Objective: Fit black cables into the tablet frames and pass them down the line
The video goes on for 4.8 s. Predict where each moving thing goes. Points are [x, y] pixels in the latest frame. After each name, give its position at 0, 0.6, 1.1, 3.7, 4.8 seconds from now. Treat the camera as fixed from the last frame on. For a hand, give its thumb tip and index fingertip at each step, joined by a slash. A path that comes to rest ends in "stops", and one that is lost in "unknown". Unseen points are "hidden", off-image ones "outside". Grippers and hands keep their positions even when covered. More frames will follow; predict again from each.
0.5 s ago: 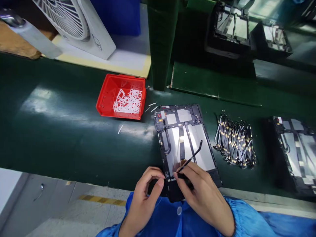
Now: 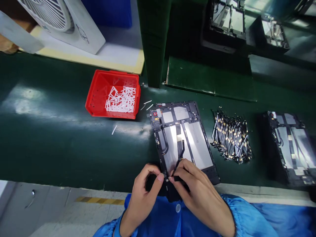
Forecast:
thin black flex cable: [180, 157] [171, 152] [169, 151] hidden [172, 164]
left hand: [160, 174]/[159, 178] [161, 175]/[160, 179] [162, 176]/[160, 180] [167, 158]/[173, 157] [171, 155]/[176, 152]
right hand: [176, 178]/[172, 181] [176, 178]/[170, 180] [174, 177]/[169, 181] [190, 156]/[187, 158] [178, 179]/[172, 177]

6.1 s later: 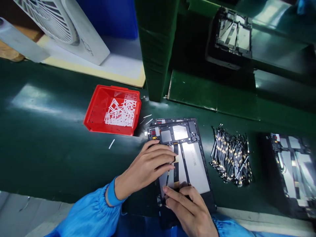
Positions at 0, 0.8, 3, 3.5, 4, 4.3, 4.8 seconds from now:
black tablet frame with silver panels: [180, 168] [180, 168] [250, 17] [245, 25] stops
thin black flex cable: [167, 178] [171, 163] hidden hidden hidden hidden hidden
left hand: [173, 166]/[177, 162] [164, 177]/[171, 150] unknown
right hand: [173, 203]/[167, 200] [176, 223]/[165, 194] [289, 14]/[278, 20] unknown

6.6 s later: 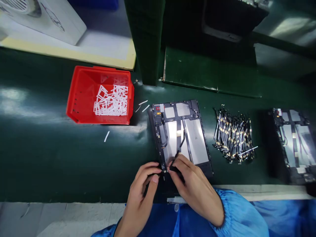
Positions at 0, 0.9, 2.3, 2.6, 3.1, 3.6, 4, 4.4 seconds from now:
thin black flex cable: [180, 147] [169, 147] [172, 183] [164, 202] [156, 189] [163, 164] [168, 160] [170, 158]
left hand: [156, 178]/[161, 175] [163, 169]/[163, 169] [166, 179]/[169, 178] [163, 184]/[171, 176] [160, 182]/[165, 184] [168, 164]/[170, 161] [167, 156]/[171, 154] [167, 152]/[171, 150]
right hand: [172, 170]/[169, 171] [172, 170]/[167, 171] [173, 183]/[167, 178] [174, 198]/[169, 204] [118, 123]/[116, 115] unknown

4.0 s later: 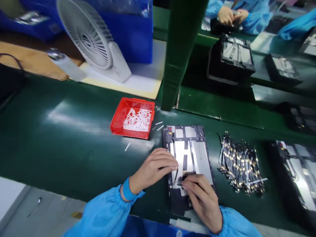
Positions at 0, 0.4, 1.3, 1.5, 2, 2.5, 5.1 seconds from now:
black tablet frame with silver panels: [189, 163] [189, 163] [189, 163] [189, 163] [189, 163] [189, 163] [242, 50]
thin black flex cable: [176, 174] [178, 173] [179, 168] [179, 167] [179, 163] hidden hidden
left hand: [176, 170]/[179, 169] [176, 167]/[180, 165] [185, 156]/[186, 157] [184, 155]/[185, 156] [183, 154]/[185, 155] [178, 169]/[186, 155] [142, 148]/[140, 141]
right hand: [188, 187]/[183, 186] [186, 186]/[180, 185] [183, 185]/[178, 184] [183, 185]/[178, 183] [182, 183]/[177, 180] [185, 182]/[178, 181] [279, 42]/[264, 54]

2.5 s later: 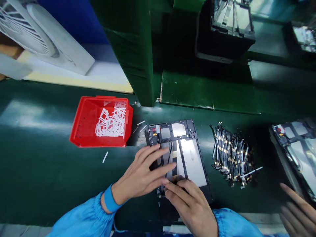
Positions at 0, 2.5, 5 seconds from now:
black tablet frame with silver panels: [179, 163] [238, 13] [240, 5]
white desk fan: [42, 36] [42, 36] [21, 28]
left hand: [165, 177]/[173, 161] [112, 166]/[97, 165] outside
right hand: [173, 196]/[166, 192] outside/[270, 9] unknown

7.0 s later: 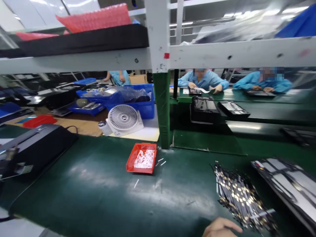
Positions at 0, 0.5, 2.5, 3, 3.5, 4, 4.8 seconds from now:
stack of black tablet frames: [289, 188] [289, 188] [184, 213] [187, 215] [190, 219] [200, 228] [199, 228]

